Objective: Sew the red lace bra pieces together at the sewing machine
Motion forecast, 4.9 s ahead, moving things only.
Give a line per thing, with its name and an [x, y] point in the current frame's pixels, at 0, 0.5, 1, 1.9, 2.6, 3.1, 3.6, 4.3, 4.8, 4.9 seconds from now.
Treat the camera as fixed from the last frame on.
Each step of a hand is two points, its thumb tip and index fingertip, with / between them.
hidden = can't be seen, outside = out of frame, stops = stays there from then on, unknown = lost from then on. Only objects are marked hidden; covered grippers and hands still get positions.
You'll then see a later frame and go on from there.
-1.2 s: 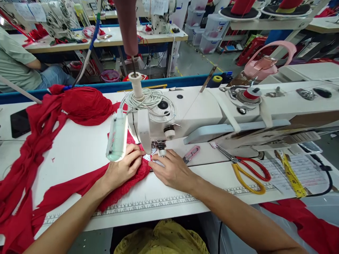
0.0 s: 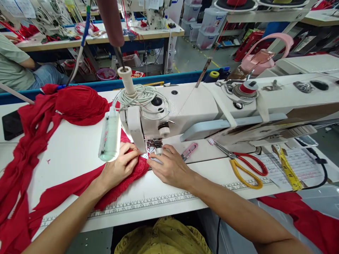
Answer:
awl with mauve handle: [113, 25] [113, 25] [113, 25] [113, 25] [113, 25] [113, 25] [113, 25] [113, 25] [159, 148] [163, 159]
left hand: [136, 155]/[142, 155] [136, 155]/[141, 151] [138, 158]/[137, 155] [128, 161]/[142, 155] [131, 161]/[143, 155] [134, 160]/[144, 151] stops
right hand: [153, 163]/[149, 161] [159, 157]/[149, 158] [160, 160]/[150, 160] [160, 159]/[154, 163] [162, 160]/[153, 159] [164, 156]/[155, 157] [161, 156]/[155, 155] unknown

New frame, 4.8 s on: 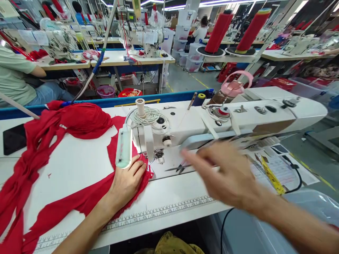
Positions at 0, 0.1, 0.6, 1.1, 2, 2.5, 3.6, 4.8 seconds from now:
awl with mauve handle: [162, 157] [164, 169] hidden hidden hidden hidden hidden hidden

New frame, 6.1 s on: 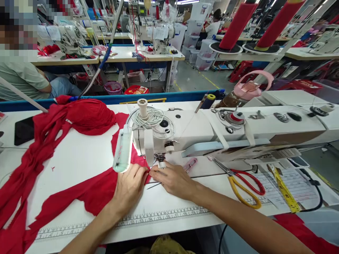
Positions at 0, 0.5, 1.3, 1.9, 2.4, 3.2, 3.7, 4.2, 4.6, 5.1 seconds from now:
red lace bra: [107, 182] [107, 175] [105, 170] [109, 175] [106, 173] [106, 174] [105, 174] [103, 176] [105, 175] [105, 173]
awl with mauve handle: [157, 185] [157, 187] [158, 186] [211, 165] stops
left hand: [143, 170]/[146, 170] [144, 173]/[148, 166] [144, 171]/[148, 166] [148, 188]/[144, 180] [142, 182]/[138, 173] [146, 182]/[144, 173] [144, 182]/[142, 166] [140, 168]/[140, 163] [140, 175]/[144, 174] [141, 172]/[145, 173]
right hand: [159, 173]/[150, 173] [157, 175]/[150, 173] [158, 174]/[152, 174] [166, 173]/[155, 168] [155, 177]/[146, 173] [154, 178]/[146, 173] stops

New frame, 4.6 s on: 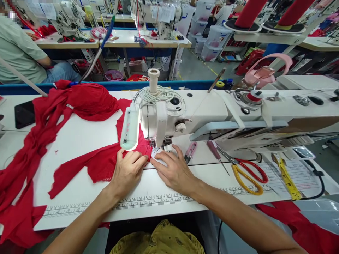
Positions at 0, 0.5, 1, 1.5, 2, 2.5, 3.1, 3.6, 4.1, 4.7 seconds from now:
left hand: [144, 160]/[147, 160] [145, 158]/[149, 159] [145, 169]/[152, 160] [146, 167]/[150, 159] [144, 167]/[150, 159] [138, 156]/[142, 149] [140, 148]/[141, 151] [142, 155]/[149, 153] [143, 160]/[151, 155] [144, 161]/[152, 154]
right hand: [159, 166]/[151, 161] [160, 166]/[152, 162] [160, 165]/[152, 162] [160, 158]/[151, 155] [160, 161]/[150, 157] [158, 160]/[151, 158] [160, 161]/[153, 159] [158, 162]/[152, 157] [161, 162]/[153, 157] [163, 159]/[159, 163]

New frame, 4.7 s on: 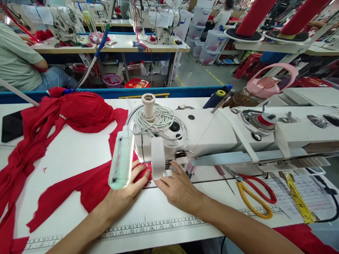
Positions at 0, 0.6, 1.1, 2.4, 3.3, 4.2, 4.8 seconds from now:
left hand: [141, 180]/[150, 172] [143, 174]/[150, 172] [145, 175]/[149, 171] [145, 174]/[149, 172] [141, 176]/[150, 171] [136, 182]/[150, 174] [136, 182]/[151, 175]
right hand: [163, 179]/[158, 182] [163, 177]/[154, 175] [167, 177]/[152, 171] [165, 178]/[151, 174] [165, 180]/[152, 175] [165, 179]/[149, 171] [166, 180]/[150, 172]

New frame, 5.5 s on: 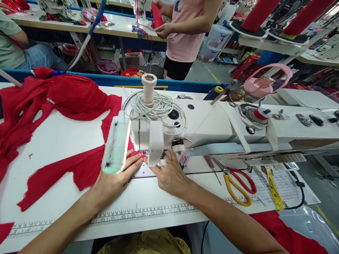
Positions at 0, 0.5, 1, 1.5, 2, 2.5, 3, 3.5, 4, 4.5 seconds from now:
red lace bra: [95, 161] [95, 159] [96, 158] [96, 158] [95, 156] [93, 154] [90, 175] [128, 227] [143, 194] [142, 190]
right hand: [159, 169]/[145, 160] [159, 166]/[143, 156] [158, 166]/[142, 156] [159, 167]/[158, 172] [166, 154]/[159, 154] [157, 158]/[157, 161] [92, 198]/[92, 190] [171, 193]/[175, 194] [150, 191]/[149, 185] [148, 173]/[144, 176]

